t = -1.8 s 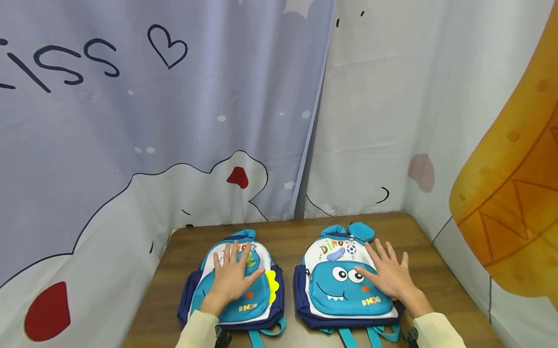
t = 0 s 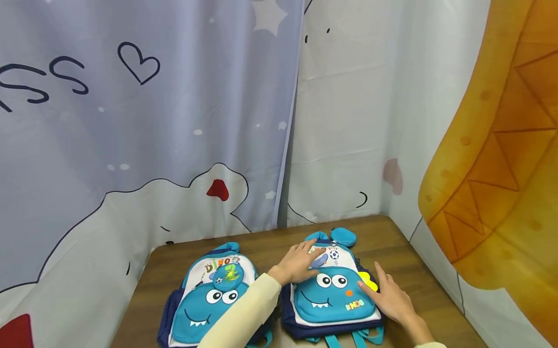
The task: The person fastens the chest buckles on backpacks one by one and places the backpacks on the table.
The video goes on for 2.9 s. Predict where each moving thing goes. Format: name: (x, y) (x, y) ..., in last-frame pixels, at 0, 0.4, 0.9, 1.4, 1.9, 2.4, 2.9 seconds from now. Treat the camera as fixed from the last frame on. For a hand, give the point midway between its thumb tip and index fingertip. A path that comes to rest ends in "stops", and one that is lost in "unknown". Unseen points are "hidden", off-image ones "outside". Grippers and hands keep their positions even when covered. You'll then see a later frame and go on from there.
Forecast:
left hand: (319, 258) (329, 253) (339, 252) (347, 256) (353, 258) (351, 260) (349, 250)
right hand: (363, 270) (366, 272) (367, 277) (366, 283) stops

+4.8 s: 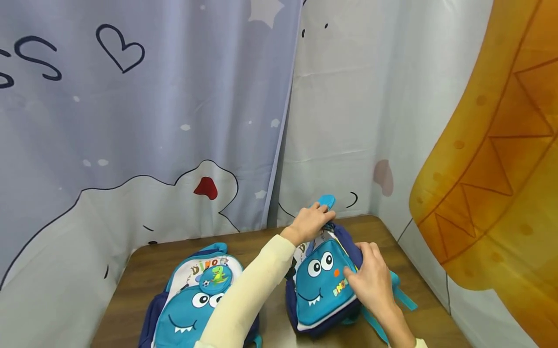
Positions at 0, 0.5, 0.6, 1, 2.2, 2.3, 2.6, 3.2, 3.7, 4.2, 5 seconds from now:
blue dinosaur backpack: (324, 276) (329, 269) (331, 268) (329, 269) (319, 285) stops
left hand: (326, 223) (312, 220) (310, 221) (300, 224) (278, 255) (276, 258) (272, 262) (270, 268) (274, 265) (306, 265) (333, 293)
right hand: (346, 255) (332, 251) (328, 252) (315, 255) (266, 308) (264, 309) (263, 314) (262, 327) (256, 338) (292, 314) (340, 287)

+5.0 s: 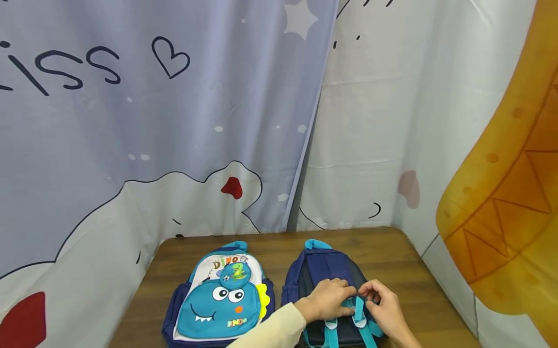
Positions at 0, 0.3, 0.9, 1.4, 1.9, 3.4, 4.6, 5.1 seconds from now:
left hand: (351, 302) (344, 297) (333, 298) (335, 297) (332, 298) stops
right hand: (359, 295) (352, 299) (348, 308) (349, 308) (345, 310) (341, 299) stops

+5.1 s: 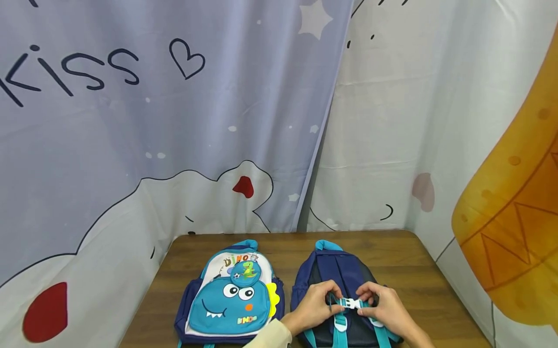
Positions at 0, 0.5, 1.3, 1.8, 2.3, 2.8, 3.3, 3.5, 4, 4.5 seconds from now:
left hand: (339, 300) (340, 302) (339, 304) (339, 304) (340, 305) (338, 303) (321, 292) (315, 282) (293, 267) (275, 271)
right hand: (352, 300) (351, 300) (348, 303) (347, 302) (346, 302) (347, 300) (336, 288) (327, 283) (295, 280) (275, 291)

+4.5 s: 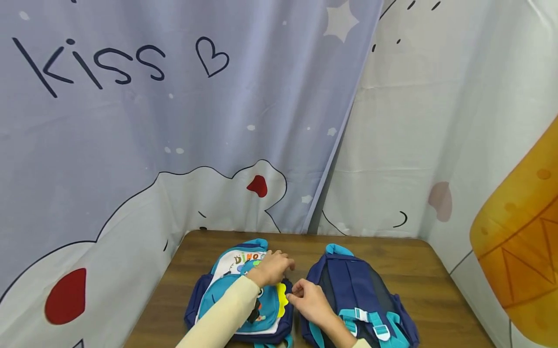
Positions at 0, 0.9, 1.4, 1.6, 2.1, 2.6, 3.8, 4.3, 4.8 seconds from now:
blue dinosaur backpack with round pouch: (241, 290) (241, 290) (242, 290) (241, 289) (243, 285) (247, 280) (251, 272) (246, 268) (239, 273)
left hand: (285, 271) (279, 275) (281, 272) (280, 269) (272, 258) (262, 245) (245, 223) (233, 225) (219, 240)
right hand: (286, 292) (282, 293) (281, 298) (282, 300) (276, 290) (264, 279) (234, 261) (219, 265) (199, 278)

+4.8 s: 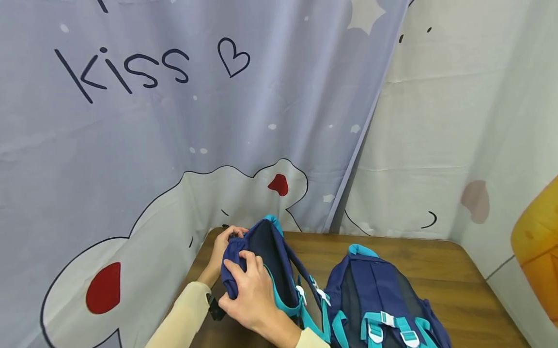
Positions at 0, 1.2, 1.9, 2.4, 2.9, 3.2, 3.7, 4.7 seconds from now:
blue dinosaur backpack with round pouch: (262, 272) (267, 290) stops
left hand: (241, 238) (231, 272) (228, 275) (248, 274) (274, 298) (277, 303) (275, 300) (271, 282)
right hand: (224, 275) (211, 313) (210, 323) (235, 329) (291, 293) (292, 297) (294, 295) (293, 290)

